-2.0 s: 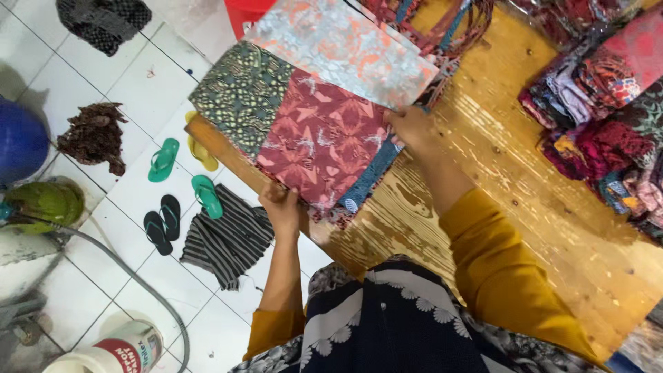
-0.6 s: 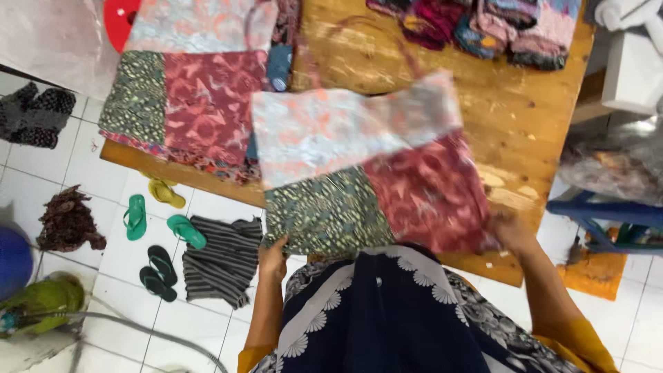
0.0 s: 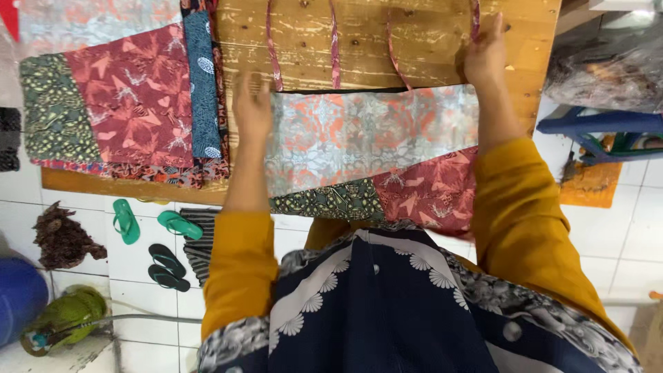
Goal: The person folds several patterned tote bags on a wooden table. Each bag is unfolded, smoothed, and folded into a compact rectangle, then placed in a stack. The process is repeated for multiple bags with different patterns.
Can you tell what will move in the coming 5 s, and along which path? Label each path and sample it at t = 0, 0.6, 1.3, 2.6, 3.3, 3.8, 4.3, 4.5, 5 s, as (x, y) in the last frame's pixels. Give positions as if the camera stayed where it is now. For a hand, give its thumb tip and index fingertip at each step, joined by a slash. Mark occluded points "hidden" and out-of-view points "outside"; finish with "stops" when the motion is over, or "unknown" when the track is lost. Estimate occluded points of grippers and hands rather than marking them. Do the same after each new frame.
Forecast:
pale blue, maroon and green patchwork tote bag: (373, 161) (369, 126) (380, 118) (373, 150) (360, 151) (362, 153) (268, 65) (280, 77) (298, 73)
left hand: (266, 89)/(250, 76) (251, 48)/(255, 35) (291, 156)/(277, 135) (294, 206)/(283, 177) (262, 156)/(250, 147) (257, 163)/(254, 160) (248, 182)/(249, 184) (285, 187)/(285, 189) (306, 175)/(306, 183)
right hand: (476, 42)/(494, 21) (515, 26)/(504, 23) (453, 205)/(454, 168) (459, 99)/(462, 94) (447, 82)/(451, 67) (444, 85)/(445, 75) (286, 40)/(282, 11) (292, 74)/(288, 43) (357, 174)/(340, 151)

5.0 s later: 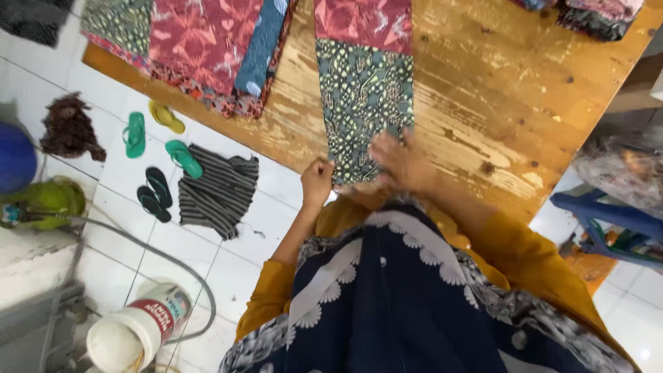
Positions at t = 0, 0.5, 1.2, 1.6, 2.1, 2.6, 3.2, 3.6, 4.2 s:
pale blue, maroon and green patchwork tote bag: (365, 64) (360, 68) (368, 79) (369, 79) (368, 84) (375, 88) (376, 81) (372, 79) (369, 79)
left hand: (331, 162)/(328, 170) (325, 162)/(324, 169) (343, 159)/(338, 156) (343, 152)/(337, 154) (341, 149)/(337, 156) (344, 155)/(340, 156) (352, 159)/(346, 141) (344, 132)/(332, 119) (359, 119)/(363, 106)
right hand: (379, 179)/(372, 152) (393, 167)/(379, 152) (422, 128)/(415, 106) (413, 145)/(411, 141) (408, 138)/(422, 116) (399, 179)/(395, 141) (406, 139)/(401, 121) (409, 121)/(424, 102) (396, 59)/(390, 46)

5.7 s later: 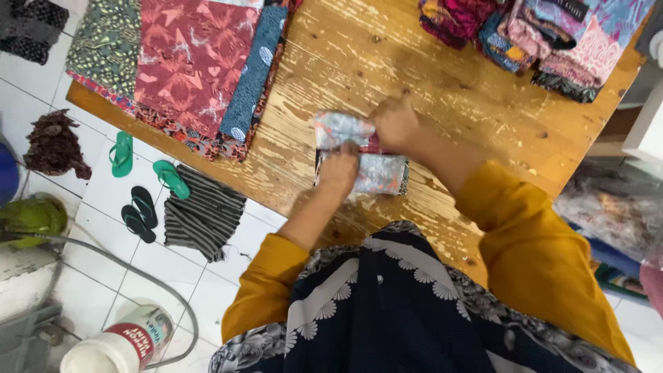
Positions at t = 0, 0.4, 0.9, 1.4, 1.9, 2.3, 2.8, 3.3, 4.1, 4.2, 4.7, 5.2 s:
pale blue, maroon and green patchwork tote bag: (363, 155) (361, 186) (369, 202) (373, 204) (375, 194) (369, 206) (387, 241) (399, 249) (384, 237) (388, 223) (349, 124) (333, 95)
left hand: (350, 156)/(350, 147) (334, 173)/(334, 170) (336, 197)/(321, 176) (341, 197)/(312, 182) (343, 209)/(339, 207) (344, 204)/(332, 179) (367, 239)/(368, 220) (368, 237)/(370, 229) (365, 204)/(367, 200) (366, 201)/(369, 194) (318, 99)/(311, 78) (327, 104)/(332, 64)
right hand: (381, 135)/(377, 125) (388, 201)/(374, 178) (397, 225)/(396, 203) (396, 214)/(400, 192) (402, 205)/(403, 188) (394, 190)/(386, 159) (407, 225)/(402, 213) (419, 235)/(415, 218) (405, 215)/(402, 190) (405, 220)/(397, 184) (367, 143)/(368, 134) (362, 148)/(358, 113)

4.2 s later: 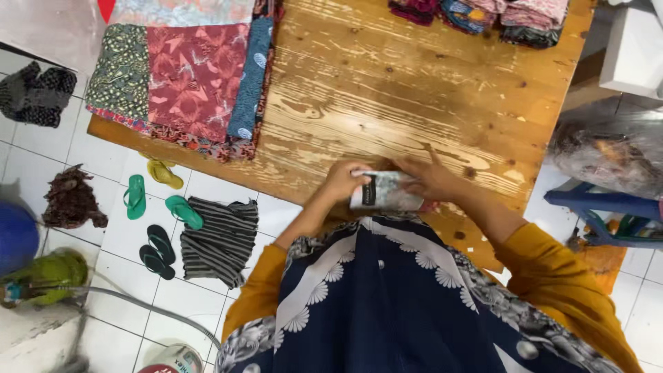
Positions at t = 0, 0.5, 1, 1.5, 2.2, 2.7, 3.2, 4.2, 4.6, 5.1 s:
pale blue, maroon and green patchwork tote bag: (388, 192) (342, 102) (327, 79) (332, 56) (327, 37) outside outside outside stops
pale blue, maroon and green patchwork tote bag: (171, 57) (171, 57) (171, 57) (171, 57) (171, 57) (171, 57) (171, 57) (149, 23) outside (319, 95)
left hand: (365, 181)/(367, 175) (307, 86)/(298, 71) (316, 87)/(315, 50) (316, 38)/(297, 12) (331, 11)/outside (362, 5)/outside (363, 13)/outside (249, 136)/(239, 124) (183, 124)/(214, 103) (262, 173)/(253, 166)
right hand: (405, 192)/(392, 159) (358, 120)/(357, 114) (353, 122)/(345, 89) (333, 66)/(339, 69) (334, 13)/(332, 6) outside outside (273, 76)/(287, 73) (238, 35)/(232, 15) (453, 134)/(451, 140)

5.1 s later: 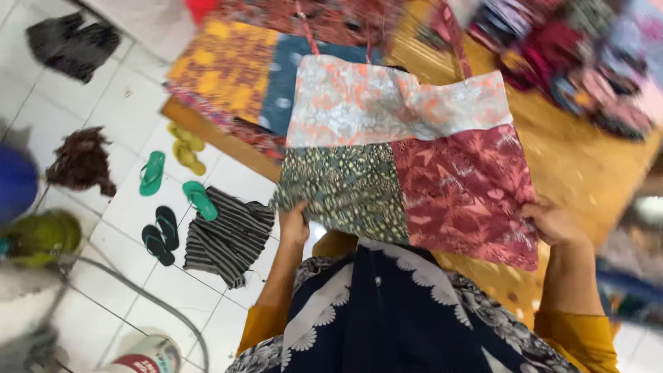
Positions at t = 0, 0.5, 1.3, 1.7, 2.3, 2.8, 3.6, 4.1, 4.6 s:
pale blue, maroon and green patchwork tote bag: (404, 161) (479, 232) (497, 240) (506, 224) (505, 204) (513, 204) (503, 209) (508, 210) (511, 212)
left hand: (306, 202)/(296, 191) (407, 145)/(400, 122) (470, 105)/(474, 97) (434, 148)/(452, 130) (468, 134)/(474, 108) (432, 208)/(433, 186) (357, 228)/(333, 206) (378, 221)/(373, 209) (393, 216)/(393, 211)
right hand: (516, 207)/(512, 212) (564, 210)/(613, 193) (610, 195)/(608, 186) (602, 224)/(601, 207) (508, 219)/(524, 200) (499, 261)/(512, 239) (517, 321)/(522, 300) (519, 317)/(534, 294) (531, 304)/(542, 282)

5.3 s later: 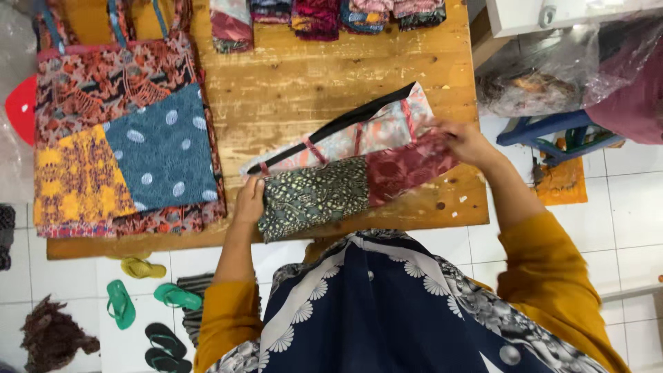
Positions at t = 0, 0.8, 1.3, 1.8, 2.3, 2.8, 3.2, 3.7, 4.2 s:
pale blue, maroon and green patchwork tote bag: (352, 171) (350, 168) (350, 173) (348, 176) (344, 167) (342, 168) (358, 172) (335, 177) (313, 148)
left hand: (262, 180)/(262, 179) (258, 178)/(249, 177) (252, 185)/(247, 181) (244, 192)/(241, 191) (250, 186)/(244, 181) (299, 196)/(286, 181) (283, 182)/(278, 159) (256, 214)/(251, 214) (277, 231)/(273, 232)
right hand: (445, 141)/(432, 135) (408, 109)/(405, 97) (407, 108)/(410, 103) (412, 109)/(412, 102) (406, 108)/(409, 104) (374, 172)/(376, 149) (423, 132)/(434, 108) (375, 84)/(375, 76) (299, 144)/(296, 121)

